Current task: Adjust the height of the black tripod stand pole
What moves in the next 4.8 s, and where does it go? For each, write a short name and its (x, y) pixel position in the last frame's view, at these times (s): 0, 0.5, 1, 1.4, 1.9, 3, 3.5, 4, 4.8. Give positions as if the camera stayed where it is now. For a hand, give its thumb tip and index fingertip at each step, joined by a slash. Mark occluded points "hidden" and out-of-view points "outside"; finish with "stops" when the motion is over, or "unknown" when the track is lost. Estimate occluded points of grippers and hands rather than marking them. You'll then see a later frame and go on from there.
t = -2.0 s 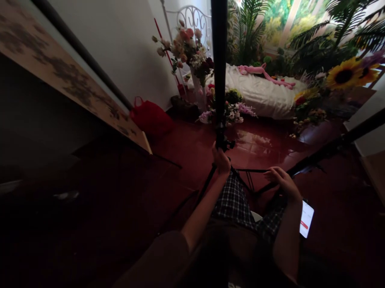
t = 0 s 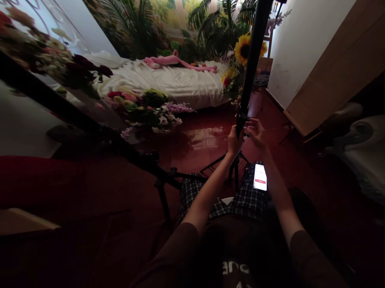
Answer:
black tripod stand pole: (90, 128) (90, 128) (90, 128) (90, 128) (90, 128) (90, 128) (90, 128) (30, 108) (31, 113)
black tripod stand pole: (248, 88) (247, 89) (247, 86) (248, 88) (248, 88) (248, 89) (244, 99) stops
left hand: (242, 129)/(241, 127) (243, 129)/(240, 126) (243, 129)/(241, 127) (242, 129)/(241, 128) (243, 130)/(241, 129) (243, 130)/(241, 129) (169, 179)/(176, 180) (123, 151)/(140, 149) (130, 155)/(141, 153)

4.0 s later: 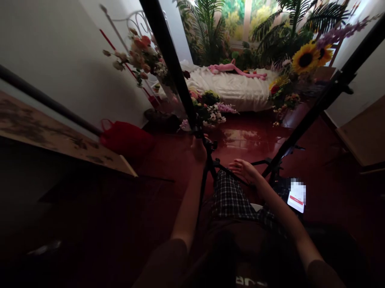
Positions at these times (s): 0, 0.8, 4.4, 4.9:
left hand: (197, 136)/(204, 137) (199, 140)/(203, 141) (181, 110)/(196, 112) (178, 110)/(195, 112)
right hand: (236, 161)/(234, 161) (212, 142)/(220, 147) (216, 144)/(206, 140) (214, 145)/(205, 146)

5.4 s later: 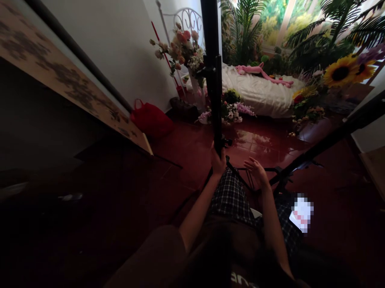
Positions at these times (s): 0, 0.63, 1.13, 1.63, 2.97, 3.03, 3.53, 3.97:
black tripod stand pole: (218, 100) (223, 106) stops
black tripod stand pole: (334, 138) (334, 138) (365, 117) (362, 119) (373, 118) (370, 117) (357, 122) (355, 123)
right hand: (254, 163)/(250, 158) (299, 169)/(295, 168) (321, 173)/(310, 171) (318, 157)/(311, 167) (355, 103)/outside (358, 101)/outside (328, 123)/(336, 114) (317, 138)/(320, 134)

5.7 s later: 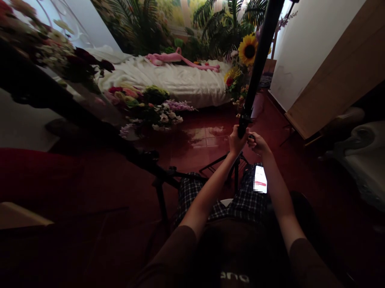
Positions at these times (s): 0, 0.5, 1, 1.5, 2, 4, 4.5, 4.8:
black tripod stand pole: (89, 124) (89, 124) (56, 100) (55, 95) (46, 89) (10, 95) (21, 98) (29, 97)
black tripod stand pole: (252, 92) (224, 116) stops
left hand: (248, 129)/(243, 129) (195, 166)/(196, 166) (106, 136)/(122, 136) (116, 135)/(131, 139) (121, 136)/(134, 140) unknown
right hand: (248, 132)/(249, 135) (236, 155)/(238, 155) unknown

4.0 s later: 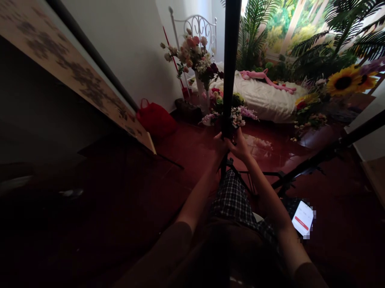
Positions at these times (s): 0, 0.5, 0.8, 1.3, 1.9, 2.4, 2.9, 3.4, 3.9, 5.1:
black tripod stand pole: (228, 94) (227, 96) (228, 95) (228, 96) (226, 100) (222, 111) stops
black tripod stand pole: (337, 146) (337, 146) (337, 146) (337, 146) (337, 146) (337, 146) (373, 123) (365, 129) (365, 126) (359, 124)
right hand: (224, 137)/(230, 121) (235, 157)/(233, 145) (235, 149)/(236, 141) (237, 137)/(237, 150) (301, 170)/(297, 168) (315, 175)/(311, 174) (327, 174)/(315, 173) (319, 171)/(321, 169) (330, 164)/(329, 163) unknown

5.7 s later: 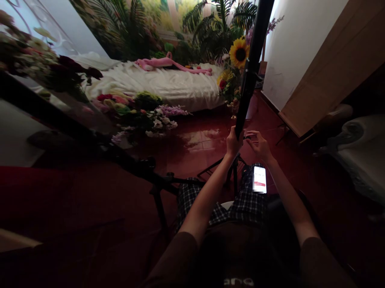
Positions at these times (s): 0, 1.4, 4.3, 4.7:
black tripod stand pole: (81, 130) (81, 130) (75, 106) (78, 108)
black tripod stand pole: (247, 92) (219, 129) stops
left hand: (243, 131)/(239, 129) (218, 169)/(220, 171) (127, 160)/(135, 158) (131, 159)/(137, 156)
right hand: (246, 140)/(249, 133) (234, 160)/(232, 158) outside/(30, 99) (113, 168)/(119, 151)

